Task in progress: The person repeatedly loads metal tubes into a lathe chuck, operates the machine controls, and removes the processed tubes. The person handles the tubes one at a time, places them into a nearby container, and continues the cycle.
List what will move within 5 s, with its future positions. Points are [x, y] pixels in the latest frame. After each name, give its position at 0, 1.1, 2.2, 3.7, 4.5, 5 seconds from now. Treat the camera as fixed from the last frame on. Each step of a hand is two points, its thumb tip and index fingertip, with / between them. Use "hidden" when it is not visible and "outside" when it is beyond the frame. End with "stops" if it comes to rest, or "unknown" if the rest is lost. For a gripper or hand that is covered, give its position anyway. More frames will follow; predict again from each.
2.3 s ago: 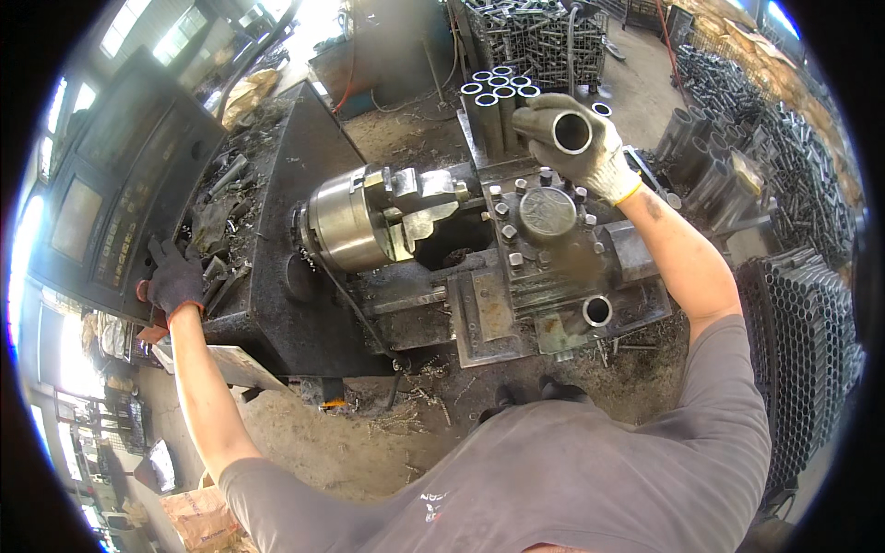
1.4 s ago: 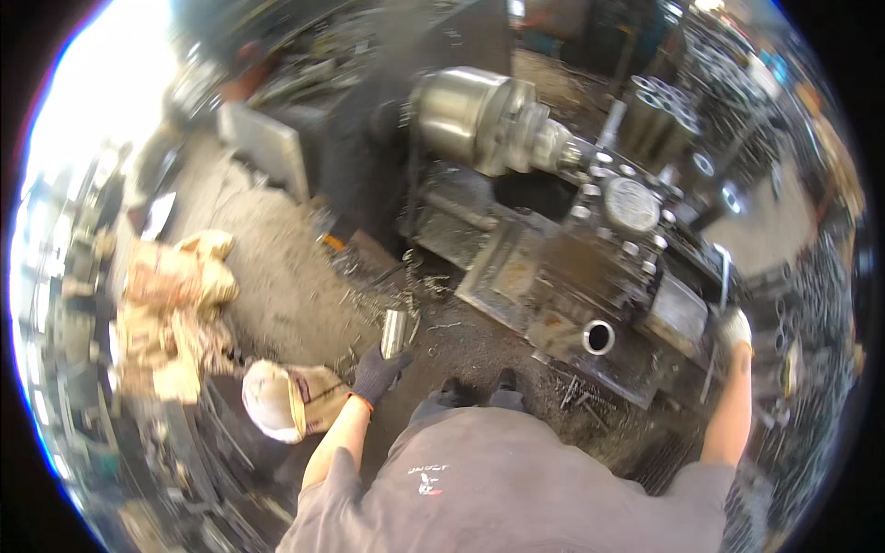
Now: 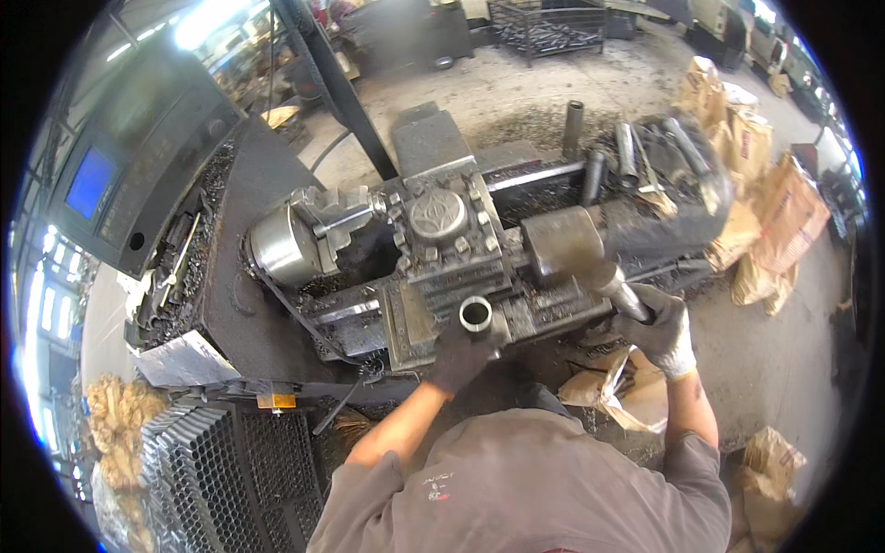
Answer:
metal plug gauge: [624, 296] [483, 119] [407, 210] stops
left hand: [497, 332]/[486, 309] [358, 115]/[349, 121] [319, 182]/[308, 200] stops
right hand: [619, 322]/[620, 289] [489, 141]/[476, 120] [414, 219]/[413, 212] [420, 221]/[415, 212] [415, 214]/[412, 209] [415, 215]/[415, 210]

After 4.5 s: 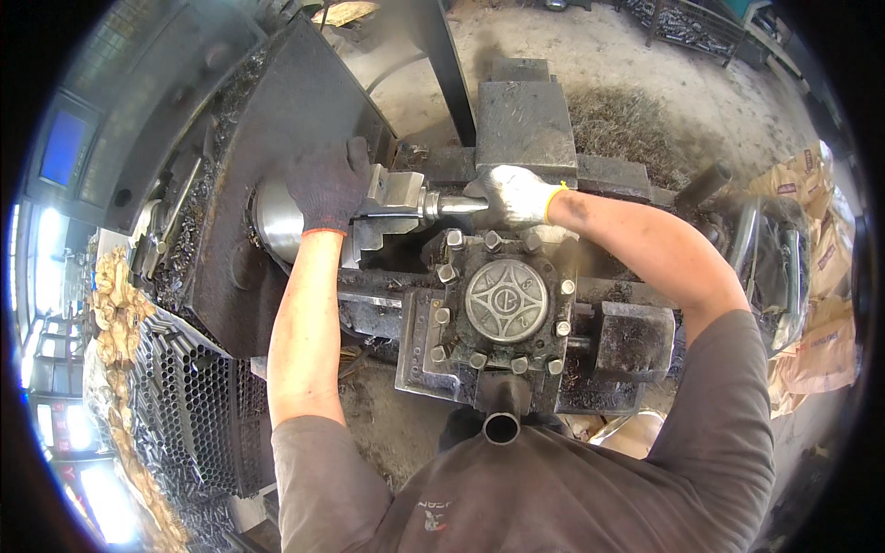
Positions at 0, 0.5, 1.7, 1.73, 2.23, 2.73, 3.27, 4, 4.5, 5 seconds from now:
steel tube: [502, 416] [502, 416] [502, 416] [502, 416] [502, 416] [502, 416] [502, 416] [502, 416] [502, 416] [482, 409]
metal plug gauge: [463, 206] [463, 206] [623, 162] [643, 171] [701, 299] hidden hidden hidden [695, 306] [695, 306]
steel tube: [404, 212] [404, 212] [404, 212] [404, 212] [404, 212] [404, 212] [420, 202] [453, 203] [701, 397] hidden
left hand: [357, 139]/[341, 159] [358, 141]/[342, 153] [367, 140]/[354, 147] [368, 141]/[354, 145] [281, 374]/[292, 373] [280, 376]/[273, 371] [435, 247]/[427, 208] [454, 212]/[450, 172] [445, 204]/[436, 171] [419, 250]/[408, 219]
right hand: [478, 218]/[477, 205] [478, 222]/[479, 208] [621, 194]/[631, 194] [639, 195]/[651, 196] [686, 302]/[690, 291] [508, 176]/[504, 163] [445, 221]/[431, 184] [511, 212]/[512, 204] [674, 410]/[685, 406] [481, 413]/[484, 384]

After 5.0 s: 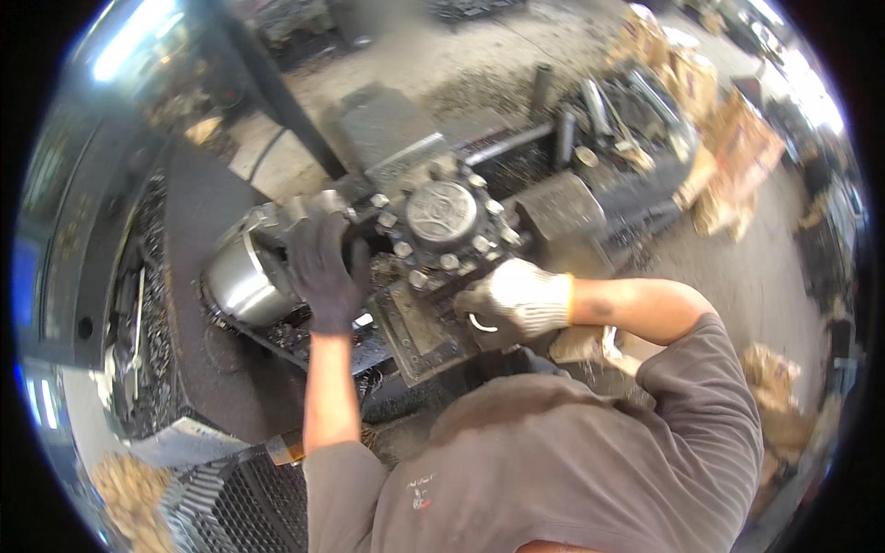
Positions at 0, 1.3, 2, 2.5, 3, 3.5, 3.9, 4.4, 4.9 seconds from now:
steel tube: [483, 318] [334, 221] [334, 221] hidden hidden hidden hidden hidden hidden
left hand: [358, 246]/[337, 221] [291, 466]/[289, 467] [180, 225]/[147, 223] [516, 528]/[520, 526] [720, 476]/[717, 470] [726, 467]/[716, 471] [639, 498]/[637, 496] [651, 537]/[655, 532] outside
right hand: [485, 327]/[470, 303] [424, 182]/[392, 144] [547, 314]/[531, 300] [461, 465]/[452, 466] outside outside outside unknown

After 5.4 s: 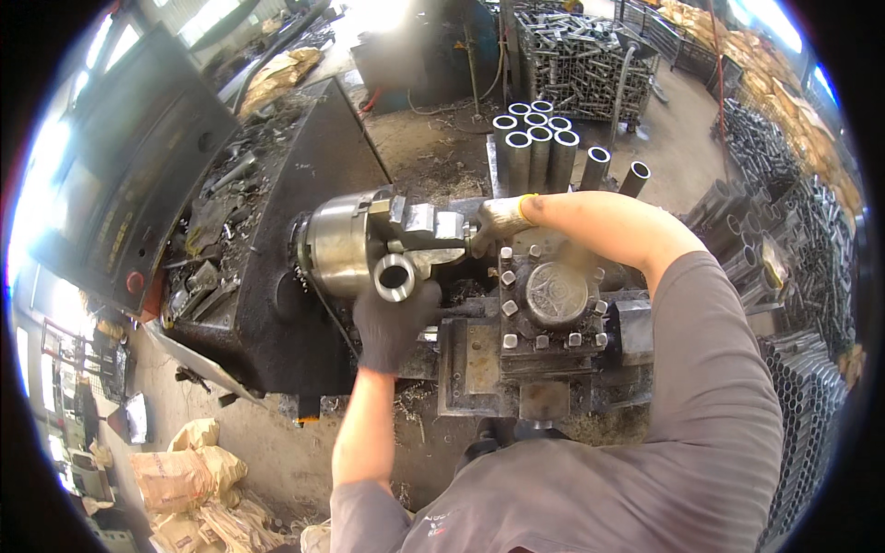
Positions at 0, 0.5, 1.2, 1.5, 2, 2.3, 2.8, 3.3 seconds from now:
steel tube: [396, 281] [476, 376] [476, 369] [476, 369] [476, 369] [463, 318] [447, 249] [447, 249]
steel tube: [463, 234] [477, 239] [474, 227] [481, 231] [537, 217] [459, 214] [506, 231] [505, 236]
left hand: [430, 290]/[421, 289] [483, 382]/[471, 353] [483, 246]/[478, 219] [478, 248]/[474, 224] [470, 352]/[449, 309] [495, 344]/[478, 316] [411, 365]/[409, 356] [289, 435]/[311, 436]
right hand: [476, 255]/[483, 251] [507, 243]/[499, 230] [482, 260]/[491, 256] [498, 256]/[495, 257] [567, 230]/[560, 210] [501, 239]/[462, 222] [555, 239]/[557, 220] [539, 251]/[535, 236]

